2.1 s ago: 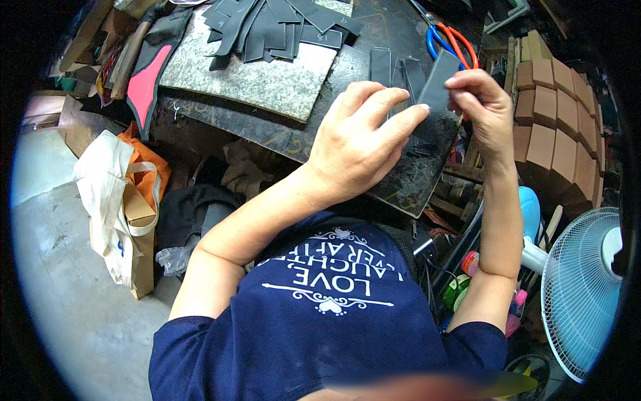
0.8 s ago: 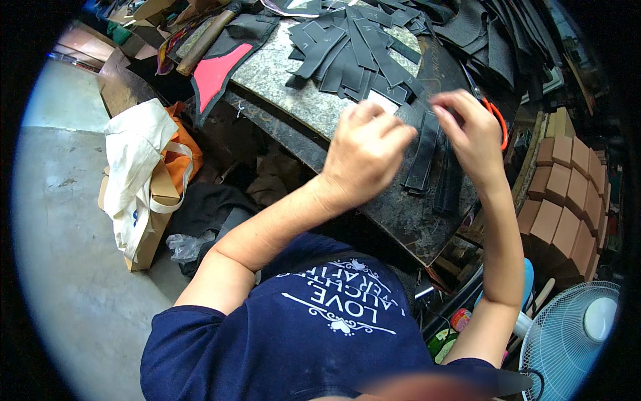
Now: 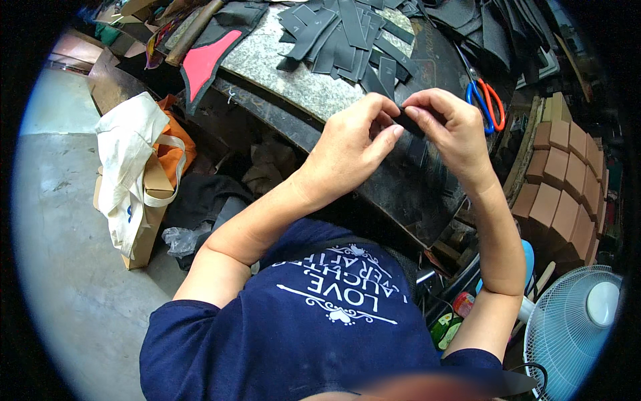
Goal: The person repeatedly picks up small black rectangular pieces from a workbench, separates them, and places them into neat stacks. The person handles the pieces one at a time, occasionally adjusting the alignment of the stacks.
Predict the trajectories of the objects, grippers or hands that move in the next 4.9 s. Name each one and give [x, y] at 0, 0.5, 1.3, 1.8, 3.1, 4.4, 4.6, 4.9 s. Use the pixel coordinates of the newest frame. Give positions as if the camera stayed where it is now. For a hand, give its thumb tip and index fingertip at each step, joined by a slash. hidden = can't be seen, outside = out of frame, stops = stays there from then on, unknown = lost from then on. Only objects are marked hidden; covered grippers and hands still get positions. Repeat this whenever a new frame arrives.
black rectangular strip: [403, 116] [422, 116] [416, 138] hidden hidden hidden hidden hidden
black rectangular strip: [393, 108] [381, 125] [386, 147] [416, 144] [417, 120] stops
black rectangular strip: hidden hidden hidden hidden [376, 34] [455, 154] [464, 154] [468, 148]
left hand: [396, 132]/[393, 117] [389, 116]/[374, 81] [389, 128]/[391, 103] [410, 146]/[412, 102] [412, 158]/[422, 141] [429, 198]/[442, 192] [431, 197]/[451, 180] [444, 216]/[460, 179]
right hand: [409, 110]/[407, 102] [464, 140]/[459, 131] [428, 110]/[430, 94] [429, 107]/[430, 103] [393, 41]/[392, 35] [465, 117]/[465, 103] [472, 119]/[472, 107] [471, 118]/[475, 108]

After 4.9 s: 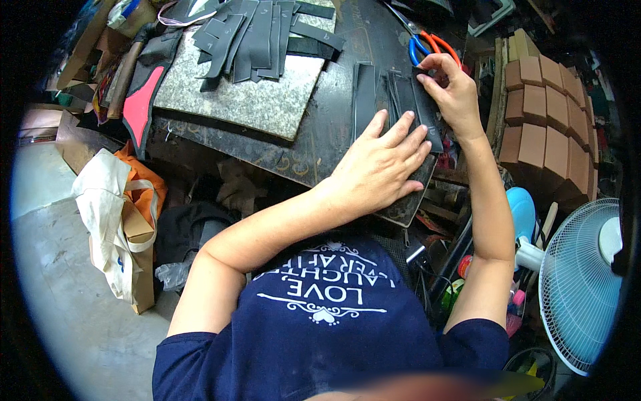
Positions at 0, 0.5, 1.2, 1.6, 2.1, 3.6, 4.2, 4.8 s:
black rectangular strip: hidden hidden hidden [287, 46] [301, 46] [371, 122] [419, 107] hidden
black rectangular strip: hidden hidden hidden hidden hidden [353, 150] [363, 133] [368, 120]
left hand: [419, 187]/[427, 143] [420, 190]/[427, 146] [293, 70]/[286, 48] [287, 78]/[286, 73] [274, 92]/[268, 81] [361, 125]/[356, 86] [360, 120]/[364, 94] [363, 133]/[357, 84]
right hand: [423, 75]/[425, 63] [439, 56]/[435, 44] [329, 24]/[325, 15] [305, 39]/[281, 30] [320, 58]/[323, 48] [402, 106]/[408, 108] [409, 98]/[420, 99] [373, 75]/[378, 74]

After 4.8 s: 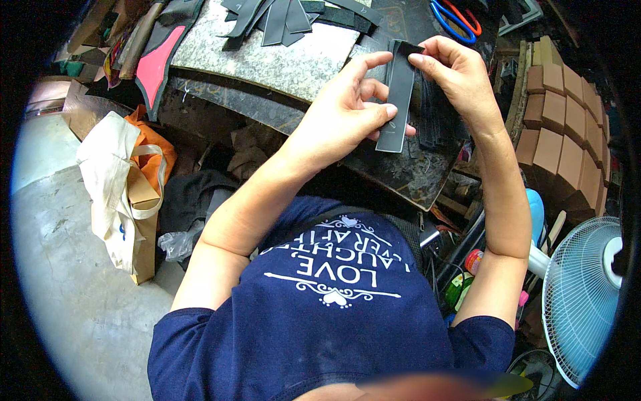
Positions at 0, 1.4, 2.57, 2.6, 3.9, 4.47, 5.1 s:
black rectangular strip: [398, 98] [400, 67] [400, 67] [400, 67] [400, 67] [400, 67] hidden
black rectangular strip: hidden hidden [264, 26] [272, 24] [428, 122] [472, 112] [442, 98]
black rectangular strip: hidden hidden [245, 35] [253, 33] [429, 153] [393, 115] [399, 111]
left hand: [395, 109]/[391, 60] [353, 132]/[360, 112] [298, 33]/[319, 26] [302, 36]/[324, 29] [405, 98]/[430, 116] [388, 114]/[392, 91] [399, 132]/[397, 82]
right hand: [408, 54]/[412, 54] [382, 65]/[389, 52] [311, 49]/[317, 32] [317, 57]/[324, 39] [455, 84]/[452, 88] [480, 86]/[480, 79] [432, 79]/[427, 77]

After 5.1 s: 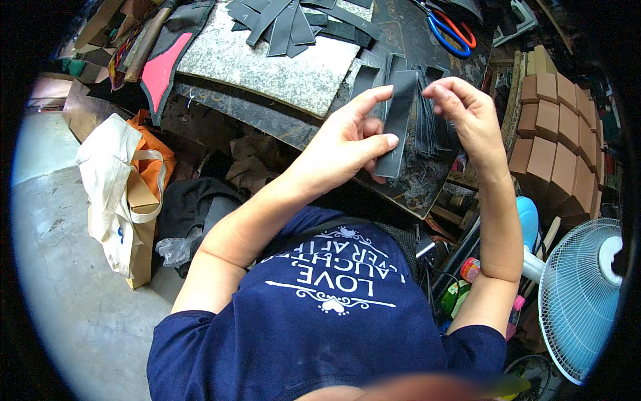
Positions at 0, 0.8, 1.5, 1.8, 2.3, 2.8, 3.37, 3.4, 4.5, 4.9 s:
black rectangular strip: [398, 122] [391, 86] [381, 103] [381, 103] [381, 103] [381, 103] [381, 103] [381, 103] hidden hidden
black rectangular strip: hidden hidden [296, 6] [298, 23] [327, 37] [412, 125] [410, 141] [417, 139] [369, 106] [378, 103]
black rectangular strip: hidden hidden hidden [291, 26] [320, 40] [405, 126] [406, 141] [402, 136] [333, 128] [382, 143]
left hand: [396, 143]/[395, 94] [388, 131]/[392, 126] [282, 35]/[278, 21] [270, 55]/[270, 32] [278, 38]/[284, 24] [390, 99]/[388, 64] [397, 114]/[395, 121] [396, 112]/[393, 119] [331, 103]/[337, 87] [378, 132]/[384, 110]
right hand: [428, 92]/[423, 90] [409, 68]/[422, 62] [386, 69]/[394, 62] [388, 73]/[394, 63] [443, 45]/[433, 29] [407, 121]/[401, 118] [426, 130]/[424, 127] [428, 129]/[426, 126] [370, 87]/[386, 85] [398, 110]/[404, 109]

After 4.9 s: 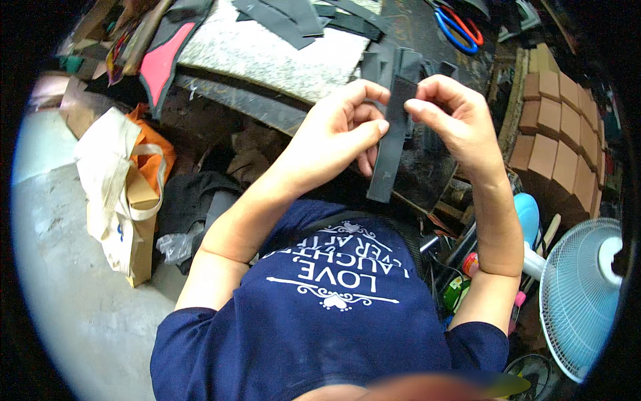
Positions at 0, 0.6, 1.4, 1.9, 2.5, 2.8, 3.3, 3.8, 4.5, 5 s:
black rectangular strip: [385, 97] [404, 93] [404, 93] [404, 93] [404, 93] [404, 93] [404, 93] [404, 93] [404, 93] hidden
black rectangular strip: [392, 138] [443, 108] [440, 108] [484, 119] [448, 110] [441, 110] [440, 110] hidden hidden hidden
black rectangular strip: hidden [300, 5] [300, 5] [300, 5] [300, 5] [300, 5] [300, 5] outside [468, 78] [456, 100]
left hand: [388, 127]/[393, 104] [364, 148]/[380, 128] [379, 129]/[383, 120] [379, 123]/[386, 113] [419, 135]/[437, 112] [421, 122]/[433, 99] [423, 118]/[435, 98] [295, 37]/[299, 12] [431, 56]/[442, 47] [428, 86]/[440, 82]
right hand: [407, 105]/[413, 103] [448, 81]/[449, 81] [449, 77]/[446, 79] [494, 88]/[488, 91] [444, 104]/[449, 92] [440, 102]/[443, 89] [456, 89]/[453, 80] [320, 35]/[318, 19] [502, 115]/[495, 100] [431, 166]/[447, 147]

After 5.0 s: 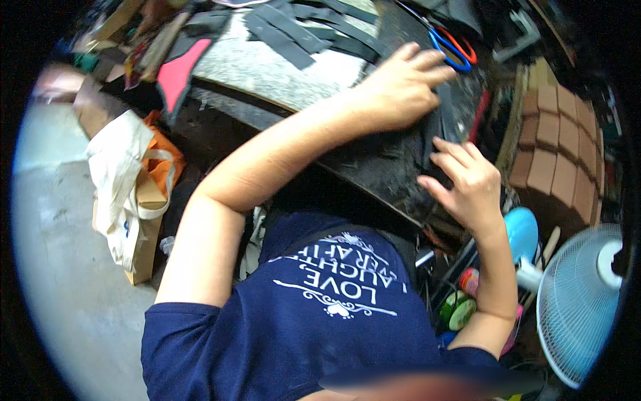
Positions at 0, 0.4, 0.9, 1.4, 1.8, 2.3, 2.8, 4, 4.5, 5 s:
black rectangular strip: [292, 30] [292, 30] [312, 43] [369, 117] [362, 121] hidden hidden [368, 93] stops
black rectangular strip: [278, 42] [278, 42] [278, 42] [278, 42] [278, 42] [278, 42] [277, 49] [403, 158] [392, 146] [429, 157]
left hand: [422, 104]/[434, 100] [304, 54]/[315, 38] [291, 58]/[293, 46] [373, 83]/[386, 58] [356, 107]/[365, 95] [373, 133]/[372, 98] [304, 80]/[303, 82] [412, 163]/[412, 111] [364, 141]/[379, 107] [416, 164]/[428, 120]
right hand: [425, 180]/[440, 161] [381, 101]/[384, 91] [321, 45]/[317, 32] [371, 140]/[380, 135] [352, 154]/[362, 138] [348, 67]/[353, 64] [303, 68]/[317, 60] [435, 120]/[429, 108] [444, 165]/[429, 138] [424, 181]/[432, 175]

